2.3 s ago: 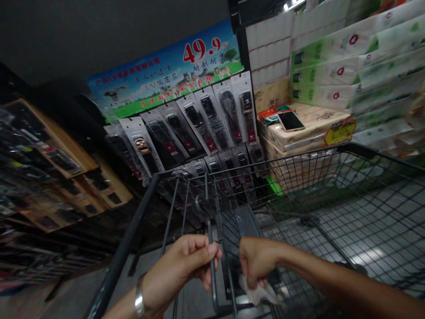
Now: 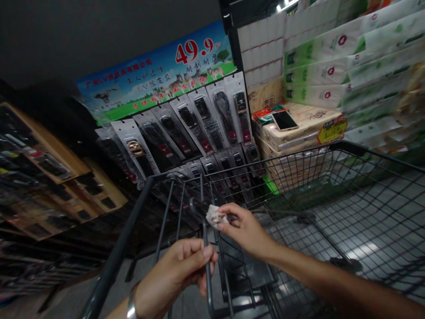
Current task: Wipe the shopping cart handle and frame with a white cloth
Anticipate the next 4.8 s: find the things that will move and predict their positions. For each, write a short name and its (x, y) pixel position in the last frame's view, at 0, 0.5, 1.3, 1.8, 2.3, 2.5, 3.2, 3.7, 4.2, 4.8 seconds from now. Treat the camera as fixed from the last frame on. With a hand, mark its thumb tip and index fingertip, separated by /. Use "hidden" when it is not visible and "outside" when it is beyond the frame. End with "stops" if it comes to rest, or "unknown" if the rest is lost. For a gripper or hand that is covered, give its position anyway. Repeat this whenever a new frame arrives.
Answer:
white cloth: (214, 216) (231, 228) (218, 220) (195, 186) (208, 183) (201, 185) (199, 195) (199, 193) (207, 188) (216, 193)
left hand: (217, 247)/(218, 264) (216, 248)/(218, 265) (191, 256)/(193, 275) (191, 257)/(188, 275) (189, 265)/(186, 284) (191, 263)/(189, 280) (189, 262)/(188, 281) (190, 262)/(186, 282) stops
right hand: (221, 223)/(218, 216) (240, 226)/(230, 229) (217, 223)/(217, 220) (201, 189)/(194, 192) (207, 184)/(200, 185) (208, 186)/(198, 187) (206, 197)/(195, 197) (207, 195)/(194, 194) (214, 193)/(202, 189) (221, 197)/(214, 190)

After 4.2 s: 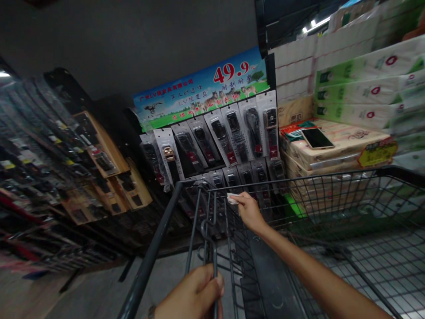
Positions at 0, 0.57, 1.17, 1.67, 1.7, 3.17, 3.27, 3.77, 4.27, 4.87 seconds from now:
white cloth: (233, 198) (241, 205) (240, 217) (243, 214) (244, 218) (250, 221) (249, 222) (261, 243) (266, 248) (258, 248)
left hand: (229, 275)/(222, 295) (230, 277)/(220, 294) (228, 272)/(223, 294) (228, 273)/(225, 294) (228, 272)/(224, 294) (228, 262)/(230, 275) (228, 262)/(231, 278) (233, 260)/(232, 279) (231, 261)/(230, 286) (232, 261)/(230, 283)
right hand: (240, 204)/(228, 199) (246, 210)/(239, 201) (249, 224)/(240, 226) (251, 216)/(241, 212) (251, 219)/(241, 216) (256, 222)/(248, 222) (253, 225)/(249, 230) (260, 242)/(265, 252) (269, 245)/(273, 251) (258, 243)/(256, 241)

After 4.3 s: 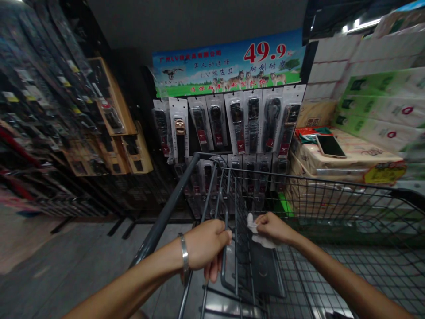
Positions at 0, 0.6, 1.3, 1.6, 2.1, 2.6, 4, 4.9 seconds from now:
white cloth: (258, 232) (249, 232) (261, 253) (252, 237) (252, 260) (259, 252) (260, 295) (229, 217)
left hand: (231, 234)/(228, 253) (231, 234)/(227, 251) (228, 234)/(227, 252) (230, 234)/(228, 250) (229, 235)/(227, 249) (223, 236)/(224, 245) (224, 235)/(217, 242) (223, 235)/(215, 242)
right hand: (260, 231)/(263, 236) (250, 227)/(247, 225) (263, 249)/(256, 247) (254, 235)/(247, 230) (260, 264)/(252, 260) (265, 250)/(258, 246) (265, 287)/(260, 285) (230, 226)/(219, 224)

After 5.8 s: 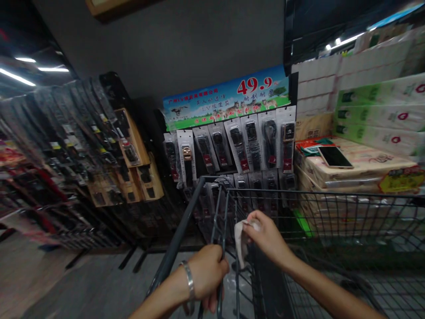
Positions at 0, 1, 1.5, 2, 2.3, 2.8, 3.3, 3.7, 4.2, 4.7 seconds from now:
white cloth: (242, 239) (247, 245) (239, 275) (276, 280) (246, 259) (223, 244) (221, 204) (211, 212) (212, 215) (165, 253)
right hand: (246, 227)/(246, 224) (249, 245)/(241, 230) (248, 286)/(236, 276) (279, 281)/(273, 275) (252, 261)/(248, 256) (229, 250)/(219, 240) (230, 212)/(219, 205) (228, 225)/(207, 211) (239, 223)/(222, 198) (235, 140)/(230, 48)

